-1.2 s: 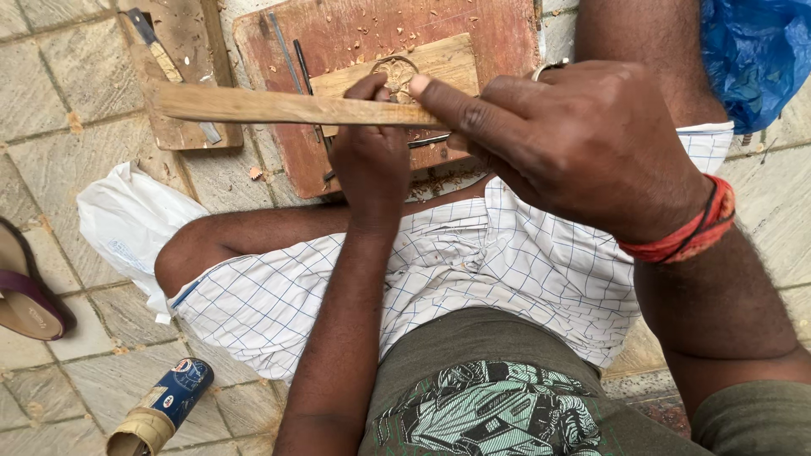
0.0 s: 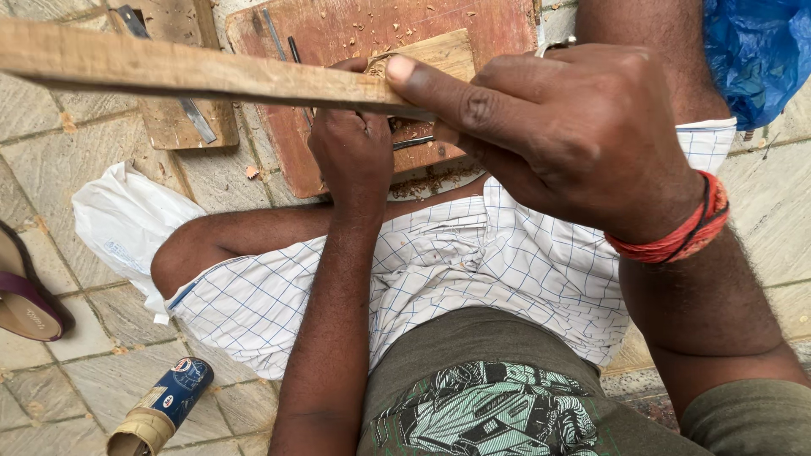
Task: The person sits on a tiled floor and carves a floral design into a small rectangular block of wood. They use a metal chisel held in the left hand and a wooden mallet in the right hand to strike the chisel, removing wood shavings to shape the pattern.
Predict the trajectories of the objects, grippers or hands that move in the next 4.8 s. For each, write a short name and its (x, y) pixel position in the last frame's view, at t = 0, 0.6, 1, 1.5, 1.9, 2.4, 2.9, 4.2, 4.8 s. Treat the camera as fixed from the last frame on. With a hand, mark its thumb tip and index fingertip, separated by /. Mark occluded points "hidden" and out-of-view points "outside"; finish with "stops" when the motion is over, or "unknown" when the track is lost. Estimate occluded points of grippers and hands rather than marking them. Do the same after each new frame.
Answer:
flat wooden mallet stick: (234, 76) (314, 82) (462, 60) (574, 52) (558, 60) (532, 60) (494, 61) (488, 57) (473, 64)
dark metal carving chisel: hidden hidden (326, 112) (324, 50) (387, 49) (386, 51) (397, 54) (405, 49) (409, 57)
left hand: (371, 90)/(360, 65) (360, 89)/(361, 79) (357, 100)/(352, 83) (352, 71)/(342, 36) (382, 61)/(391, 42) (384, 56)/(391, 52) (392, 67)/(395, 59) (393, 67)/(401, 62) (387, 73)/(396, 70)
right hand: (435, 124)/(397, 73) (431, 120)/(391, 74) (539, 128)/(544, 70) (579, 113)/(598, 62) (561, 125)/(580, 83) (534, 124)/(558, 79) (510, 129)/(534, 83) (503, 123)/(526, 76) (482, 149)/(509, 102)

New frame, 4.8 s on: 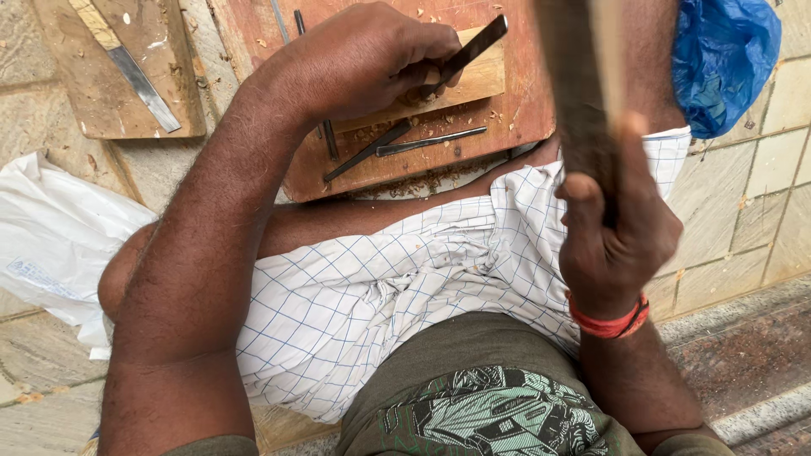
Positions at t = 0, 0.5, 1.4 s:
dark metal carving chisel: (464, 57) (449, 60) (348, 71)
left hand: (433, 71)/(444, 69) (433, 75)/(439, 76) (380, 87)/(365, 76)
right hand: (573, 174)/(628, 130) (574, 173)/(622, 126) (591, 136)/(611, 90)

